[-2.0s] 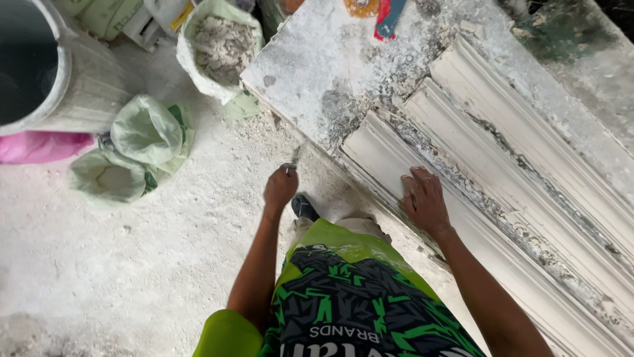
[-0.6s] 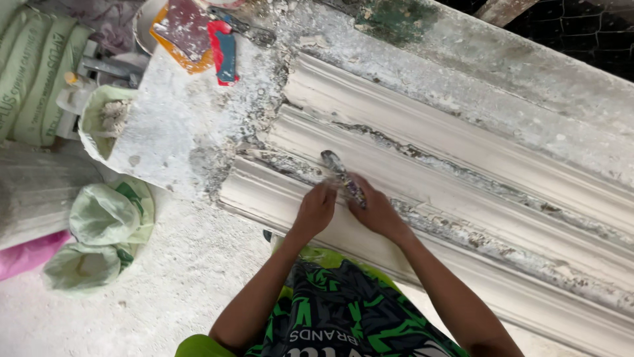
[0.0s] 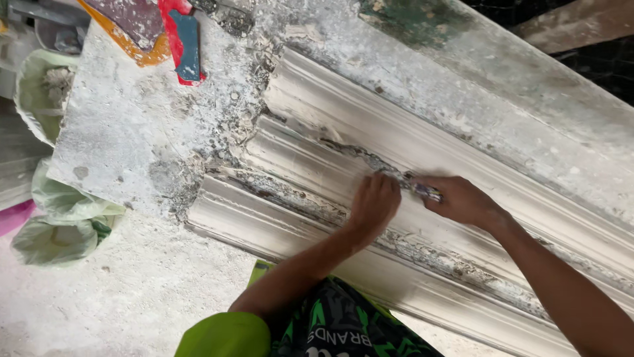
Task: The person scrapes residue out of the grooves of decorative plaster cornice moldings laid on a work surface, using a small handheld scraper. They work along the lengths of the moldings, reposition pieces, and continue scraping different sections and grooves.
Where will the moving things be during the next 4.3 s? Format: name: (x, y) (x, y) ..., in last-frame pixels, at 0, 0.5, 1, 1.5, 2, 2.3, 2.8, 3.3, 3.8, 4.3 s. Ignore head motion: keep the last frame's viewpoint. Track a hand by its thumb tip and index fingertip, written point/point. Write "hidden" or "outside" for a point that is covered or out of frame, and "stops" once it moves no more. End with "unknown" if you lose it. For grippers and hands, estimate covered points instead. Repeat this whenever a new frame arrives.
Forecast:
small metal scraper with patterned handle: (411, 185) (353, 161) (287, 136) (193, 121) (80, 96) (167, 121) (315, 164) (386, 194) (414, 204) (523, 252)
left hand: (387, 190)/(387, 177) (326, 162)/(328, 157) (254, 132)/(251, 124) (200, 132)/(209, 134) (105, 102)/(78, 94) (172, 143)/(162, 122) (303, 167)/(309, 156) (370, 184)/(382, 183) (401, 190)/(415, 194) (525, 247)/(531, 243)
right hand: (419, 200)/(407, 175) (358, 176)/(345, 155) (290, 149)/(284, 124) (258, 201)/(250, 167) (285, 206)/(283, 187) (294, 207)/(289, 189) (408, 276)/(423, 264) (414, 289)/(427, 279) (444, 303)/(456, 291) (443, 312)/(459, 299)

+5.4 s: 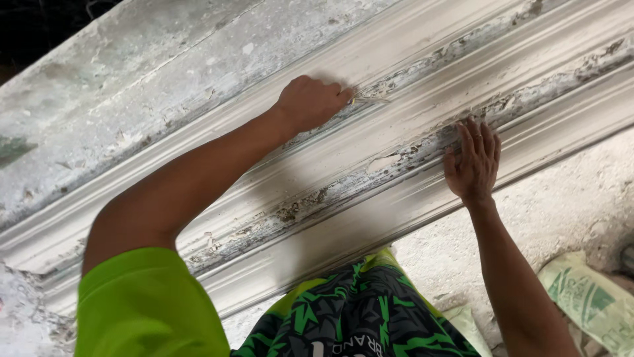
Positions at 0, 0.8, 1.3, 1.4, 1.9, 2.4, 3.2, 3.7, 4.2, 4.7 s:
small metal scraper with patterned handle: (357, 97) (345, 102) (450, 42) (454, 42) (466, 35) outside outside outside outside outside
left hand: (332, 102)/(348, 91) (321, 113)/(342, 97) (422, 53)/(438, 37) (431, 45)/(451, 27) (446, 42)/(459, 26) outside outside outside outside outside
right hand: (450, 149)/(462, 123) (443, 143)/(455, 121) outside outside outside outside outside outside outside outside

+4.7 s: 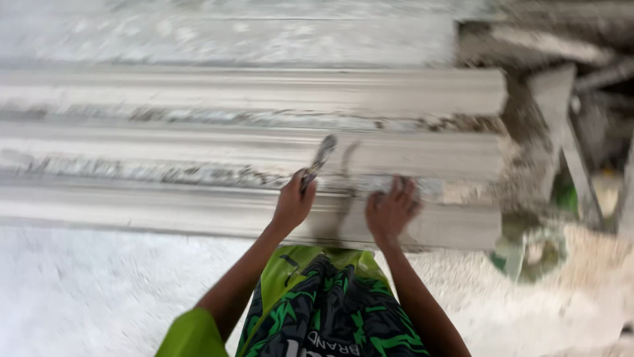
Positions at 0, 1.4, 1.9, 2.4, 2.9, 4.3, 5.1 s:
small metal scraper with patterned handle: (316, 165) (65, 268) (16, 157) outside outside outside outside
left hand: (315, 182)/(308, 169) (67, 264)/(59, 263) (31, 155)/(13, 161) outside outside outside outside
right hand: (378, 191)/(399, 175) (50, 172)/(43, 162) (12, 135)/(9, 111) (45, 134)/(46, 113) (40, 153)/(27, 110) (20, 154)/(7, 106) (3, 153)/outside

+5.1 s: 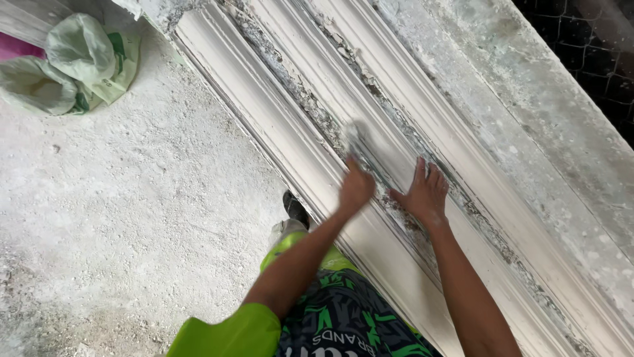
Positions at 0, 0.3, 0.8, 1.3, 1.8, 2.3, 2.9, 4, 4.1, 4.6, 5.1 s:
small metal scraper with patterned handle: (354, 149) (348, 143) (324, 117) (315, 105) (292, 74) (273, 50) (255, 31) (366, 176) (397, 214) (421, 252) (455, 295)
left hand: (364, 167)/(339, 146) (357, 154)/(331, 135) (329, 126)/(310, 111) (329, 118)/(311, 105) (313, 102)/(294, 83) (290, 78)/(276, 63) (275, 52)/(271, 58) (351, 182)/(361, 178) (380, 222)/(389, 217) (404, 255)/(414, 255) (432, 296)/(445, 291)
right hand: (388, 194)/(423, 159) (387, 194)/(425, 161) (386, 197)/(425, 162) (390, 200)/(427, 165) (393, 201)/(430, 167) (394, 201)/(431, 168) (394, 202)/(433, 168) (423, 323)/(448, 328) (425, 327)/(452, 334) (411, 324)/(452, 349) (400, 354)/outside

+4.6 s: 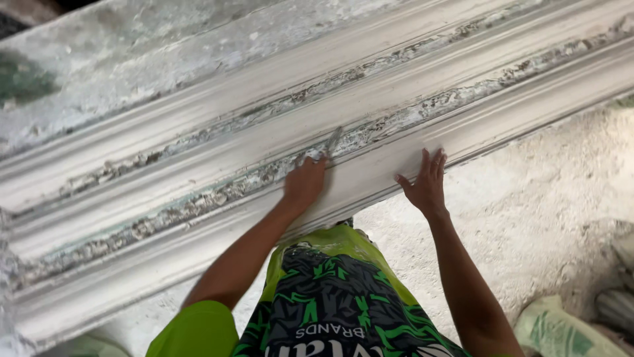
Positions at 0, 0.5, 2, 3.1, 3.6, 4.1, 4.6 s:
small metal scraper with patterned handle: (325, 151) (373, 133) (461, 92) (508, 79) (569, 54) (526, 58) (521, 61)
left hand: (322, 169)/(328, 158) (368, 154)/(369, 139) (451, 106)/(450, 98) (499, 97)/(505, 85) (560, 77)/(560, 57) (524, 76)/(522, 65) (523, 79)/(525, 69)
right hand: (395, 178)/(427, 148) (417, 198)/(439, 182) (478, 140)/(511, 116) (625, 92)/(614, 87) outside outside outside

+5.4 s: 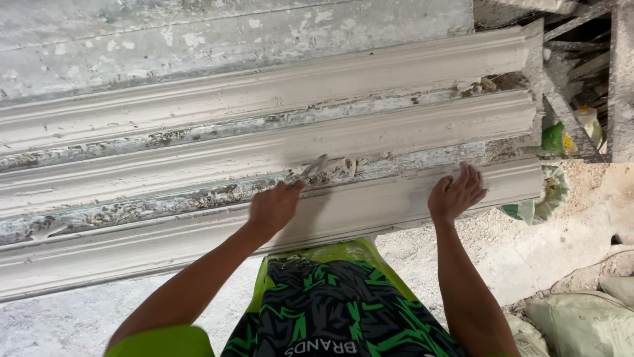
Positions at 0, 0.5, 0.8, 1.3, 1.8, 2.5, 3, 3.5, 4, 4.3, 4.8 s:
small metal scraper with patterned handle: (308, 172) (353, 169) (355, 169) (358, 167) (364, 162) (387, 145) (374, 157) (398, 156) (395, 155) (423, 150) (415, 145)
left hand: (306, 190)/(314, 178) (332, 188)/(339, 178) (338, 188)/(344, 178) (351, 185)/(357, 175) (349, 178)/(355, 171) (367, 154)/(373, 152) (357, 175)/(363, 167) (375, 173)/(383, 163) (381, 172)/(389, 162) (395, 168)/(399, 161) (388, 164)/(394, 157)
right hand: (449, 177)/(462, 161) (449, 180)/(461, 164) (447, 180)/(460, 163) (448, 178)/(462, 162) (447, 182)/(461, 165) (445, 180)/(460, 163) (446, 182)/(460, 166) (446, 184)/(461, 166) (443, 182)/(459, 166) (434, 182)/(453, 169) (504, 158)/(523, 143)

